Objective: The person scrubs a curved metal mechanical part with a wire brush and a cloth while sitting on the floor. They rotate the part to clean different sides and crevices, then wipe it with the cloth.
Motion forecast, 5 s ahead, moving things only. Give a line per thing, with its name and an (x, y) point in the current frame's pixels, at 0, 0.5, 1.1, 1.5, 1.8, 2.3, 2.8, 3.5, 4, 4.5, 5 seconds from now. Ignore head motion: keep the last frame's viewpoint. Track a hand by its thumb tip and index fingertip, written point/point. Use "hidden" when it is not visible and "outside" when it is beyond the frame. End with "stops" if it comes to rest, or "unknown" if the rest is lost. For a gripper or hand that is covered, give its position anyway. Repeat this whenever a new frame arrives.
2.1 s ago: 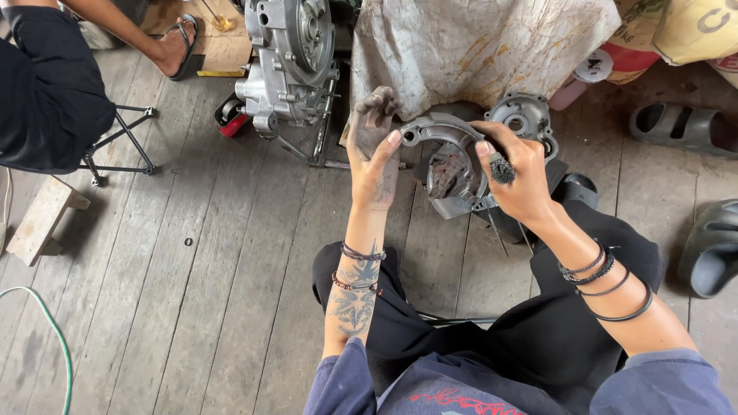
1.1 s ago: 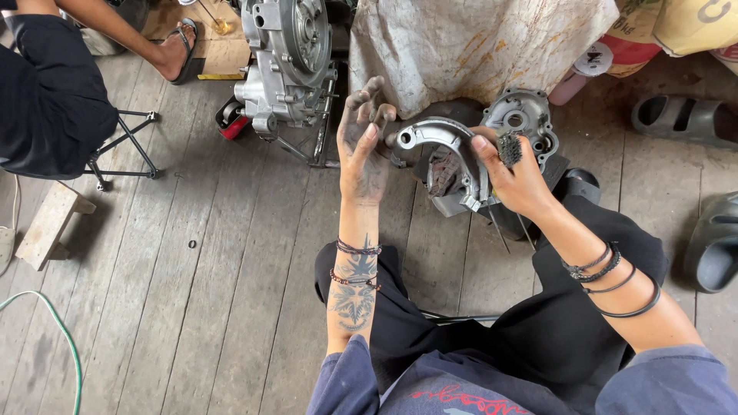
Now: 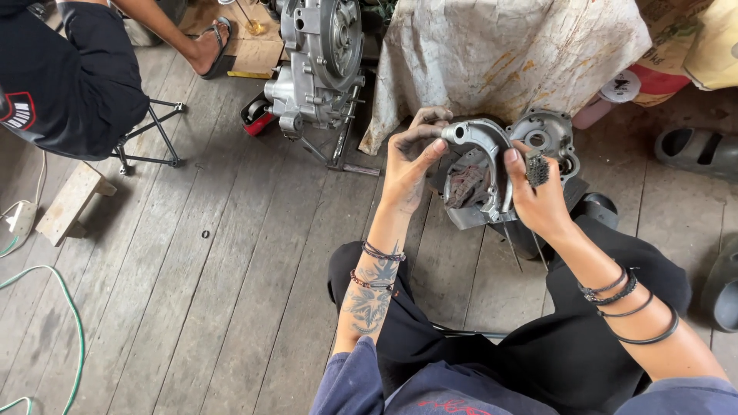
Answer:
curved metal brake shoe: (495, 148) (494, 149) (515, 139) (540, 126) (538, 126) (556, 116) (489, 157) (433, 140) (467, 146) (463, 143) (470, 133)
yellow-handled wire brush: (535, 173) (535, 174) (545, 169) (568, 174) (564, 173) (574, 171) (526, 172) (566, 137) (565, 144) (566, 137) (565, 129)
left hand: (447, 140)/(451, 138) (446, 141)/(454, 142) (454, 129)/(467, 132) (510, 179)/(503, 161) (505, 172)/(494, 161) (498, 162)/(489, 160) (476, 141)/(489, 117) (447, 130)/(441, 118) (477, 147)/(474, 125) (474, 146)/(467, 125) (477, 148)/(466, 108)
right hand: (518, 159)/(501, 159) (516, 154)/(500, 154) (510, 138)/(496, 128) (557, 139)/(545, 119) (551, 141)/(543, 118) (562, 144)/(567, 118) (499, 152)/(489, 149) (551, 135)/(553, 125) (499, 159)/(533, 149) (510, 147)/(540, 140) (532, 124)/(544, 128)

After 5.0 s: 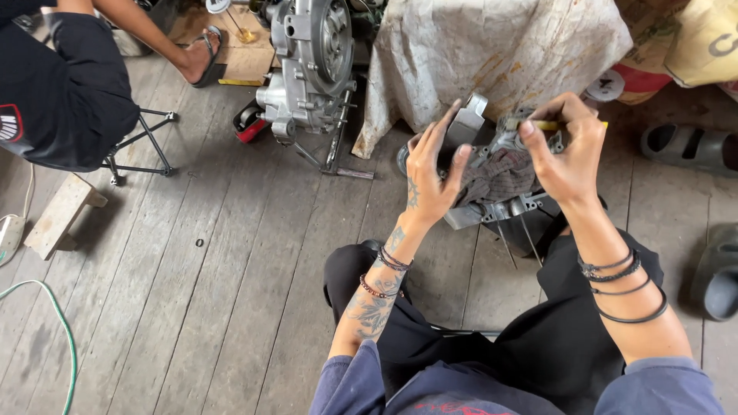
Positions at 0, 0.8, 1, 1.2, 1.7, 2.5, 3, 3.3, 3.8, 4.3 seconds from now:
curved metal brake shoe: (461, 131) (467, 137) (459, 136) (459, 139) (463, 142) (461, 141) (468, 141) (486, 149) (449, 162) (452, 150)
yellow-handled wire brush: (553, 124) (545, 128) (540, 130) (539, 131) (540, 129) (524, 133) (536, 129) (557, 113) (501, 139) (501, 131)
left hand: (468, 145)/(456, 107) (481, 150)/(466, 117) (473, 148)/(458, 116) (474, 148)/(458, 118) (478, 154)/(463, 121) (475, 151)/(462, 119) (478, 155)/(465, 124) (493, 169)/(487, 137) (467, 159)/(454, 172) (461, 147)/(448, 117)
right hand: (521, 121)/(533, 124) (483, 140)/(516, 132) (484, 138)/(519, 132) (484, 137)/(517, 133) (487, 135)/(518, 129) (480, 139)/(502, 135) (491, 127)/(513, 129) (520, 102)/(548, 116) (500, 130)/(499, 140) (515, 116)/(491, 133)

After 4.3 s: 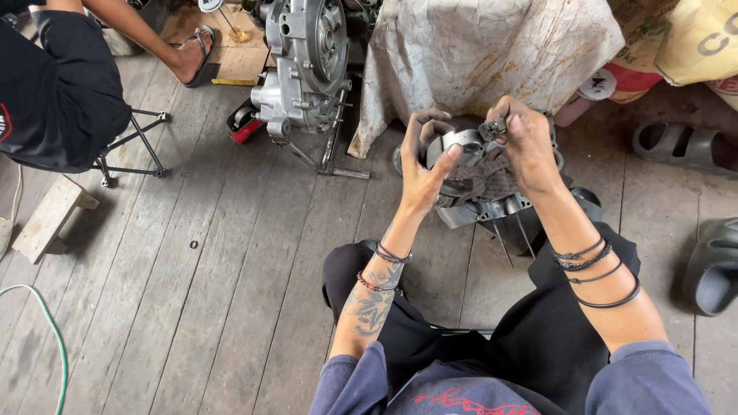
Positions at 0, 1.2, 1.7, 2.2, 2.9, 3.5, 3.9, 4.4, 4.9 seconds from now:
curved metal brake shoe: (450, 148) (430, 166) (438, 164) (432, 166) (426, 151) (438, 151) (449, 148) (438, 139) (426, 138)
yellow-handled wire brush: (498, 128) (516, 126) (513, 130) (487, 148) (529, 136) (469, 162) (482, 173) (503, 159) (497, 162)
left hand: (459, 144)/(445, 114) (436, 119)/(450, 102) (443, 117)/(455, 101) (435, 115)/(458, 102) (428, 122)/(421, 94) (447, 131)/(449, 98) (442, 133)/(444, 95) (472, 148)/(442, 98) (444, 137)/(429, 104)
right hand: (512, 113)/(487, 131) (449, 155)/(489, 129) (451, 158)/(487, 133) (431, 181)/(462, 155) (471, 153)/(499, 148) (460, 155)/(467, 159) (466, 155)/(474, 159) (460, 172)/(471, 168) (462, 172)/(471, 169)

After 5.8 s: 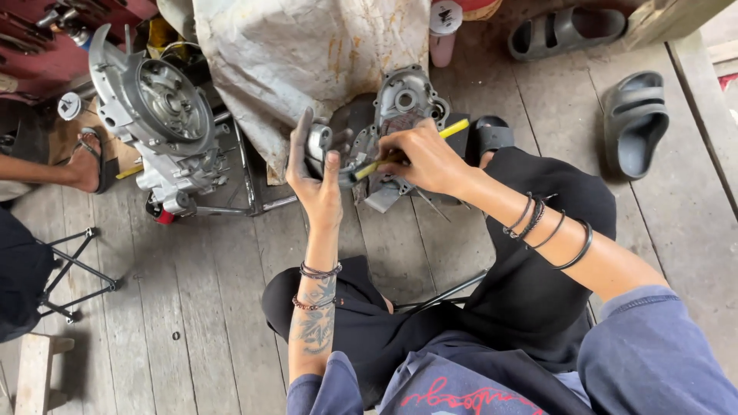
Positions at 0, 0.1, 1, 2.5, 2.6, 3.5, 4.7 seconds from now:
curved metal brake shoe: (322, 154) (330, 147) (285, 185) (324, 189) (330, 188) (319, 188) (315, 188)
yellow-handled wire brush: (404, 151) (414, 142) (371, 114) (378, 111) (384, 110) (379, 118) (362, 158)
left hand: (330, 152)/(305, 112) (342, 147)/(316, 108) (247, 163)/(237, 128) (375, 231)/(314, 142) (379, 233)/(323, 144) (371, 232)/(314, 140) (363, 239)/(319, 141)
right hand: (380, 172)/(385, 165) (383, 164)/(391, 158) (357, 128)/(372, 117) (343, 151)/(362, 131) (351, 150)/(365, 139) (345, 139)/(360, 130) (340, 196)/(350, 172)

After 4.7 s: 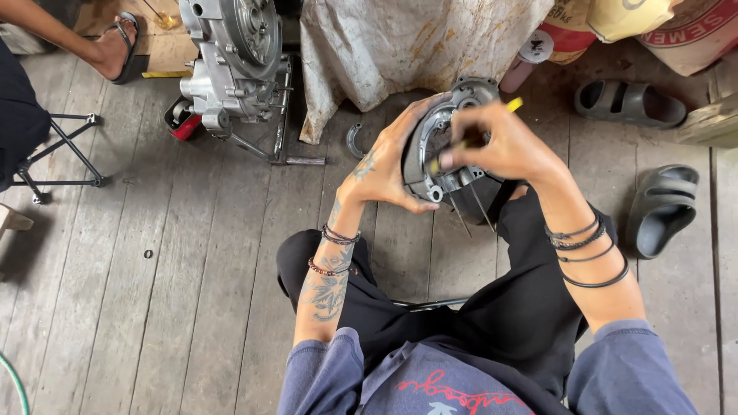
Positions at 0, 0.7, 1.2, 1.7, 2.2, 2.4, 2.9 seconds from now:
curved metal brake shoe: (416, 148) (391, 130) (407, 145) (404, 140) (415, 138) (410, 140) (421, 150)
yellow-handled wire brush: (470, 136) (528, 85) (509, 89) (521, 89) (527, 90) (526, 92) (495, 117)
left hand: (442, 213)/(441, 103) (433, 193)/(402, 74) (447, 206)/(426, 89) (441, 203)/(422, 86) (452, 200)/(425, 86) (444, 199)/(429, 91) (447, 215)/(443, 103)
right hand: (432, 165)/(449, 146) (480, 77)/(501, 81) (462, 97)/(493, 99) (481, 89)/(502, 90) (450, 106)/(485, 96) (444, 110)/(482, 98) (444, 132)/(468, 123)

